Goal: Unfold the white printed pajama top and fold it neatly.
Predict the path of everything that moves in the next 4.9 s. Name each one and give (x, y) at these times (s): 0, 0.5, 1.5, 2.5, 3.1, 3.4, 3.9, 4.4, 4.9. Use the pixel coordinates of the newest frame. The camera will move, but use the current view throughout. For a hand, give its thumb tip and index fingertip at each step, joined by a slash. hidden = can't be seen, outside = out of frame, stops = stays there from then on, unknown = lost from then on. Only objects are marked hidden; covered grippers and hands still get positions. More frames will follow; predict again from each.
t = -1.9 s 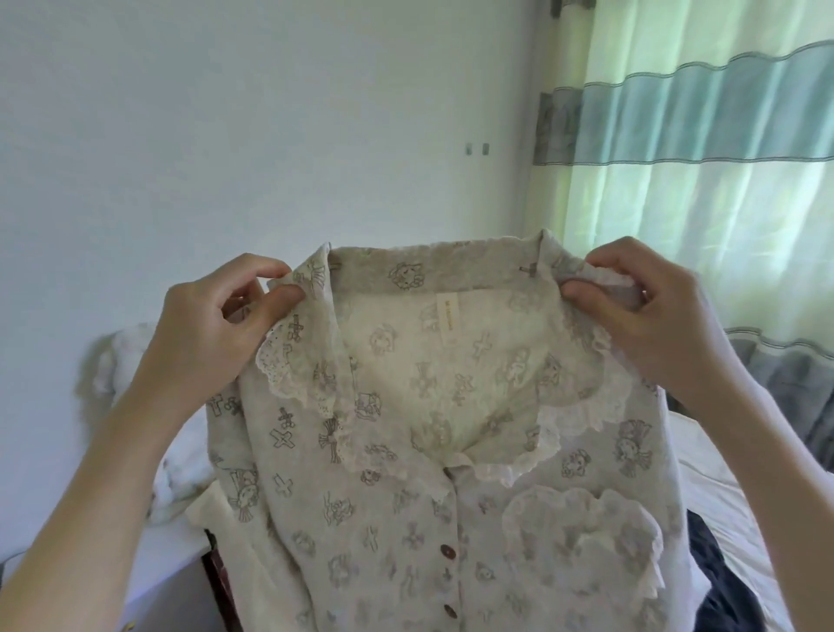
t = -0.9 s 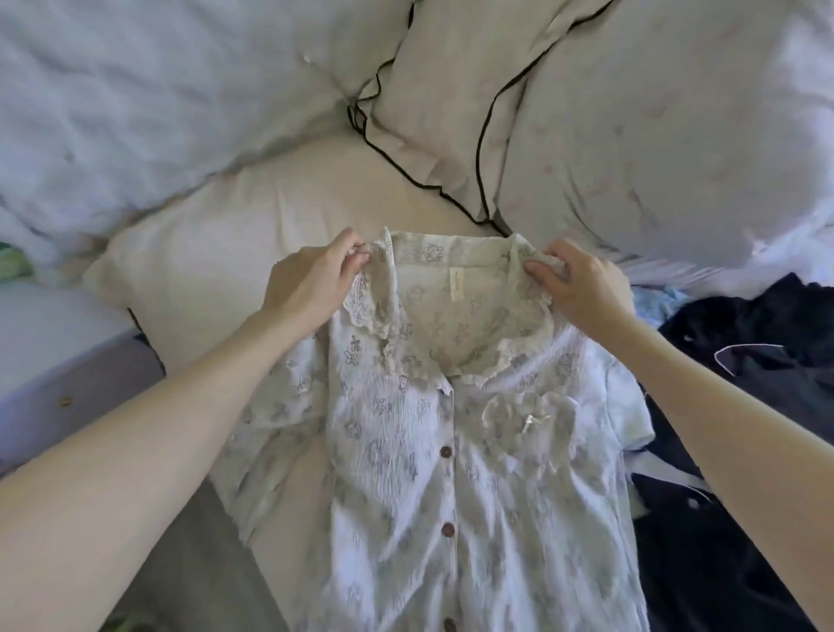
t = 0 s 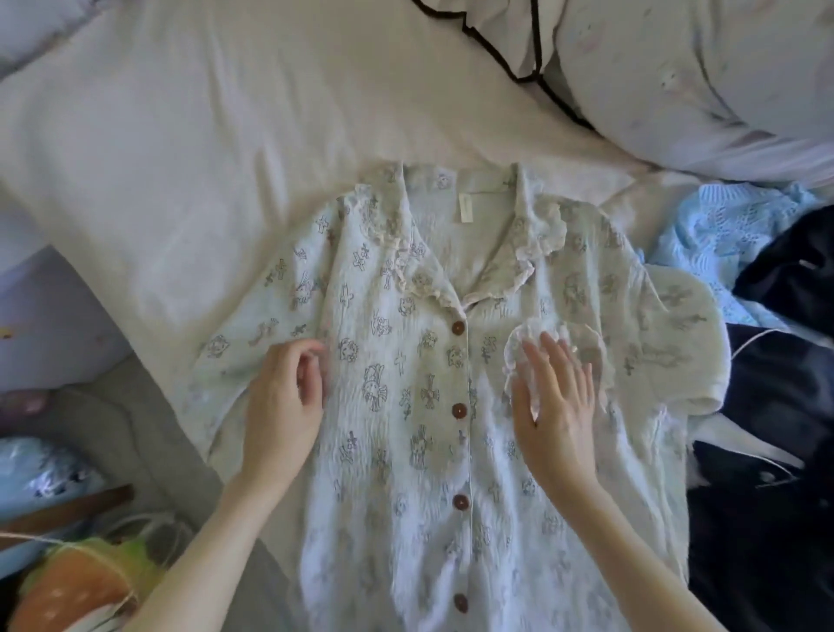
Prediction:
white printed pajama top: (469, 430) (475, 460) (467, 526) (475, 561) (454, 449) (436, 450) (382, 560) (493, 510) (503, 503)
left hand: (313, 363)/(317, 348) (302, 546)/(295, 551) outside outside (198, 406)/(199, 397) (49, 371)/(53, 359) (111, 347)/(117, 363) (410, 496)/(398, 429) (454, 526)/(444, 525)
right hand: (522, 378)/(527, 346) (516, 619)/(521, 569) outside outside/(526, 569) (324, 437)/(343, 376) (328, 439)/(348, 381) (368, 467)/(384, 422) (566, 510)/(555, 492) (532, 507)/(510, 507)

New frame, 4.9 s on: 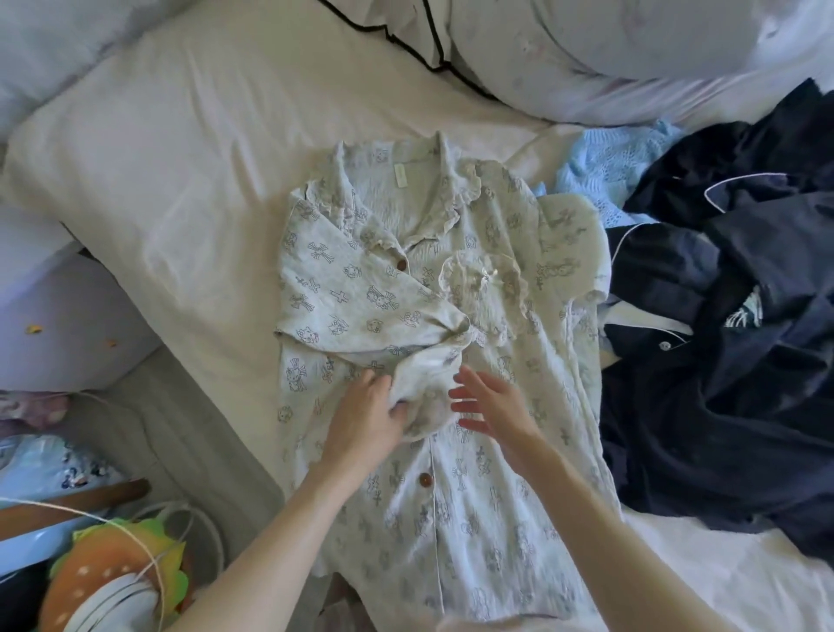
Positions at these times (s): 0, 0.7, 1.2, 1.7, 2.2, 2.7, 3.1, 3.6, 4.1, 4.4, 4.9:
white printed pajama top: (440, 371) (441, 368) (421, 365) (385, 332) (369, 327) (396, 351) (420, 354) (425, 354) (429, 354) (443, 348) (427, 359)
left hand: (402, 392)/(396, 395) (370, 389)/(381, 383) (270, 333)/(283, 338) (291, 318)/(298, 330) (229, 314)/(237, 316) (266, 321)/(274, 335) (374, 384)/(376, 386) (415, 398)/(405, 382) (440, 426)/(452, 389) (457, 355)/(466, 357) (483, 356)/(452, 343)
right hand: (460, 367)/(449, 379) (582, 434)/(578, 437) (406, 296)/(417, 284) (290, 203)/(305, 212) (263, 196)/(282, 199) (404, 304)/(413, 318) (485, 387)/(499, 393) (599, 345)/(595, 359) (671, 331)/(658, 338) (655, 297)/(642, 276) (563, 367)/(575, 348)

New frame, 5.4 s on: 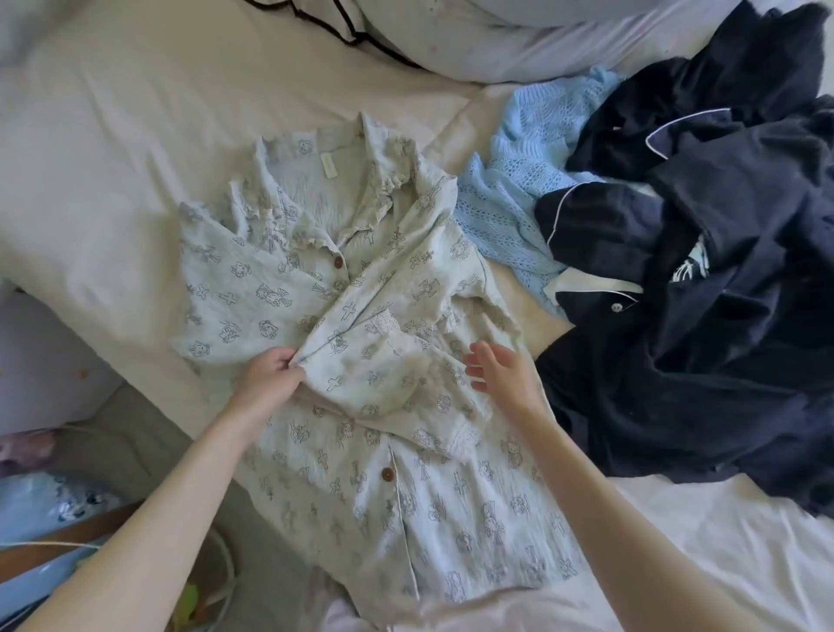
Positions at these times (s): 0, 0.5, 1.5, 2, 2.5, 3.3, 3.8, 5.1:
white printed pajama top: (365, 358) (376, 348) (384, 335) (379, 343) (368, 354) (360, 356) (363, 350) (371, 354)
left hand: (302, 370)/(310, 359) (341, 251)/(343, 253) (426, 203)/(414, 166) (379, 352)/(386, 320) (258, 421)/(256, 393) (277, 466)/(283, 459) (245, 440)/(236, 428) (259, 441)/(258, 433)
right hand: (481, 342)/(467, 349) (506, 272)/(500, 278) (492, 294)/(489, 288) (429, 368)/(431, 371) (386, 362)/(397, 374) (394, 415)/(391, 419) (473, 412)/(491, 414) (548, 462)/(571, 479)

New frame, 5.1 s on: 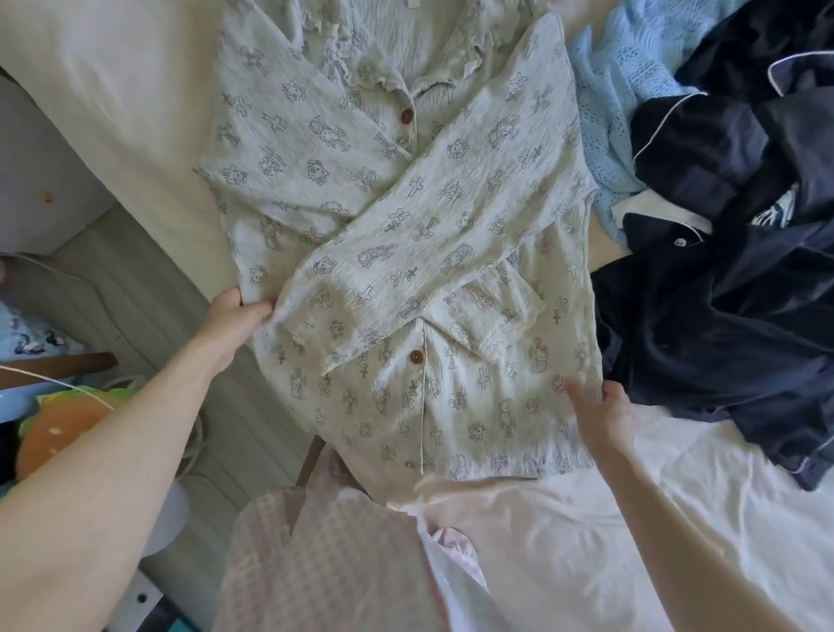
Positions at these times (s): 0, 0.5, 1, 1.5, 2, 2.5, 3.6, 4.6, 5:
white printed pajama top: (417, 235) (415, 247) (419, 295) (427, 393) (443, 218) (425, 136) (422, 163) (427, 151) (424, 154)
left hand: (277, 301)/(274, 294) (283, 442)/(282, 435) (233, 508)/(238, 507) (176, 601)/(179, 593) (90, 174)/(95, 177) outside (325, 31)/outside (283, 14)/(306, 33) outside
right hand: (570, 377)/(586, 396) (586, 453)/(583, 455) (617, 495)/(613, 484) (713, 568)/(694, 553) (785, 180)/(785, 184) outside (478, 61)/(482, 84) (465, 67)/(426, 64) outside

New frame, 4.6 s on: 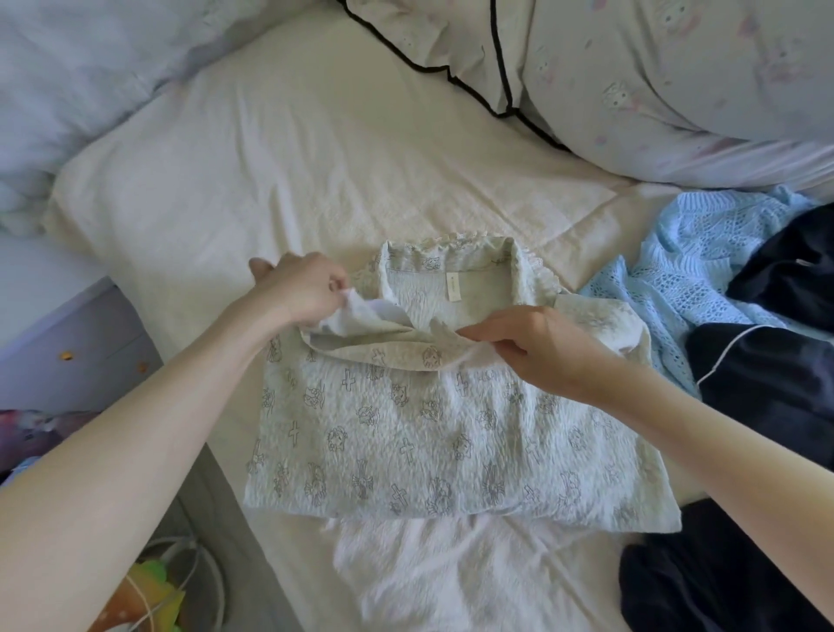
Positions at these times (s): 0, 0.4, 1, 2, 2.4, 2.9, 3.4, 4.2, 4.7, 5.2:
white printed pajama top: (459, 397) (457, 392) (461, 385) (461, 389) (466, 382) (463, 382) (458, 387) (447, 414) (578, 462) (562, 409)
left hand: (333, 284)/(352, 290) (391, 212)/(445, 224) (416, 281)/(419, 254) (322, 260)/(306, 267) (290, 244)/(286, 239) (359, 351)/(357, 308) (278, 472)/(245, 480) (247, 492)/(241, 484) (561, 491)/(535, 470) (465, 538)/(510, 487)
right hand: (493, 330)/(455, 326) (501, 235)/(468, 234) (498, 400)/(496, 363) (628, 269)/(640, 302) (677, 264)/(669, 271) (540, 398)/(542, 365) (658, 534)/(666, 551) (651, 555)/(681, 530) (571, 525)/(533, 499) (665, 508)/(658, 513)

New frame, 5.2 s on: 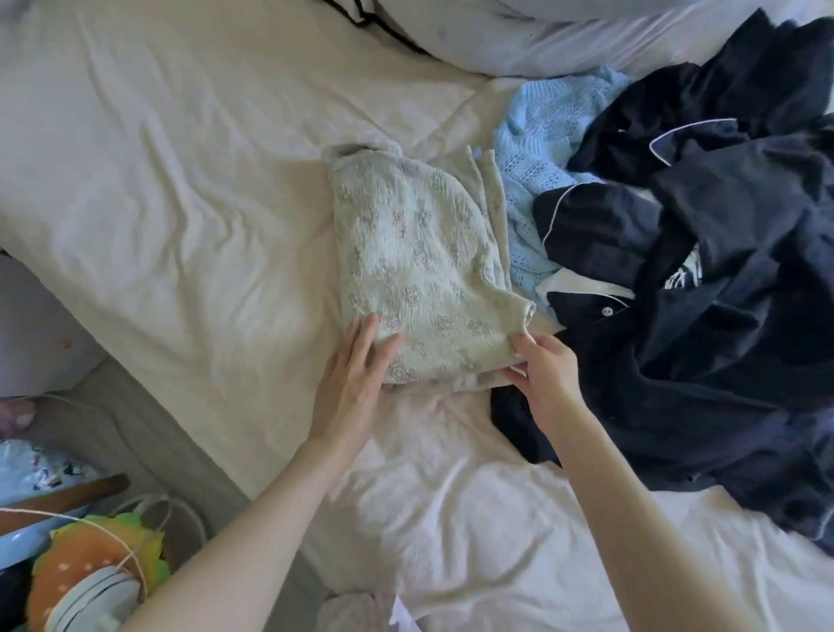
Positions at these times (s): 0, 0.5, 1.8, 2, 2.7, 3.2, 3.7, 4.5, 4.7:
white printed pajama top: (427, 274) (426, 274) (410, 368) (414, 378) (415, 380) (412, 377) (417, 379) (402, 440) (389, 564)
left hand: (364, 390)/(395, 344) (363, 385)/(395, 339) (338, 381)/(343, 373) (347, 387)/(335, 369) (391, 383)/(382, 346) (382, 375)/(383, 335) (352, 350)/(349, 363) (311, 398)/(310, 396) (268, 516)/(283, 482)
right hand: (512, 335)/(507, 339) (490, 357)/(503, 353) (469, 305)/(472, 356) (475, 346)/(481, 351) (428, 369)/(439, 334) (442, 358)/(442, 332) (488, 345)/(494, 353) (490, 407)/(489, 397) (519, 551)/(516, 516)

